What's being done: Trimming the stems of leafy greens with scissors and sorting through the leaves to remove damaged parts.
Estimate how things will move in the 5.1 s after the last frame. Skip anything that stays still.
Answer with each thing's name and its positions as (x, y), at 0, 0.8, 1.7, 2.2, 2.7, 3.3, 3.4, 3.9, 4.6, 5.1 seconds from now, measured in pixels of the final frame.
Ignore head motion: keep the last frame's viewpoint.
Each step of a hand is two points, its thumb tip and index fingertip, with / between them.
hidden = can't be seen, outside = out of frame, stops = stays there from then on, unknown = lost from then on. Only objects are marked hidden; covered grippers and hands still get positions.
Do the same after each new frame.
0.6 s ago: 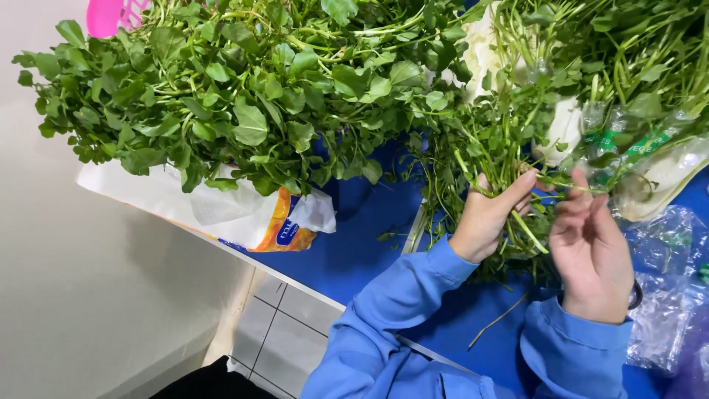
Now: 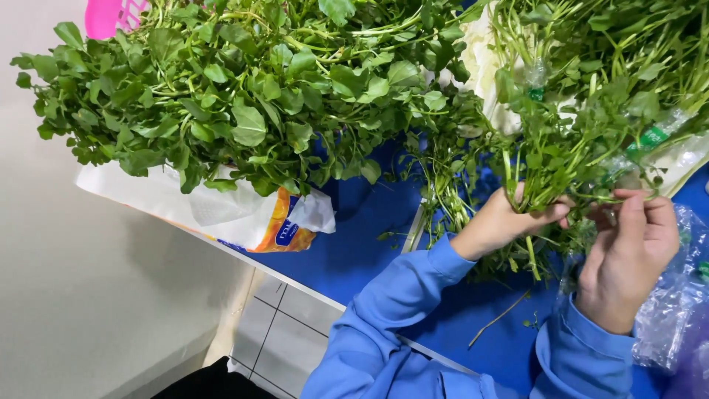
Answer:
small bunch of leafy green stems: (543, 172) (540, 172) (551, 168) (532, 164) (536, 167) (547, 172) (548, 172) (549, 173) (545, 170) (525, 159)
left hand: (564, 211)/(573, 206) (559, 209)/(559, 201) (551, 197)/(535, 178) (543, 190)/(551, 187) (541, 196)/(552, 192) (553, 199)/(561, 201) (553, 202)/(563, 194) (555, 201)/(534, 215) (548, 197)/(559, 191) (530, 184)/(546, 191)
right hand: (638, 194)/(624, 199) (539, 232)/(552, 229) (547, 212)/(555, 216) (585, 218)/(581, 208) (548, 225)/(558, 220) (552, 212)/(561, 207) (558, 210)/(564, 208) (558, 213)/(560, 212) (559, 218)/(558, 217) (657, 219)/(652, 225)

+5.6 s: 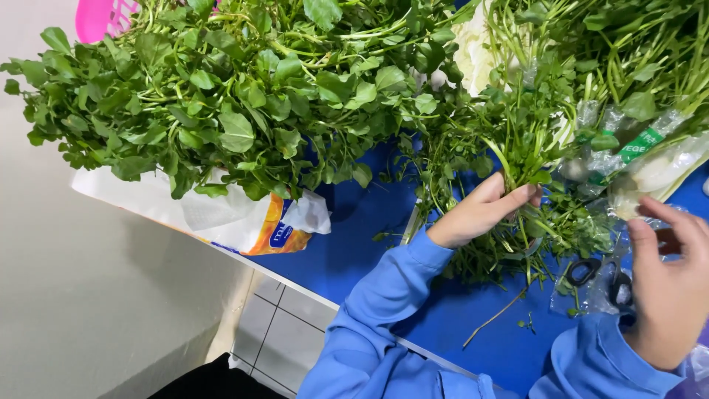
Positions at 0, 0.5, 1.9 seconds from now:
small bunch of leafy green stems: (522, 158) (514, 157) (499, 149)
left hand: (530, 188)/(542, 192) (523, 186)/(538, 197) (514, 178)/(517, 193)
right hand: (632, 216)/(640, 203) (568, 219)/(567, 215) (595, 205)/(589, 211)

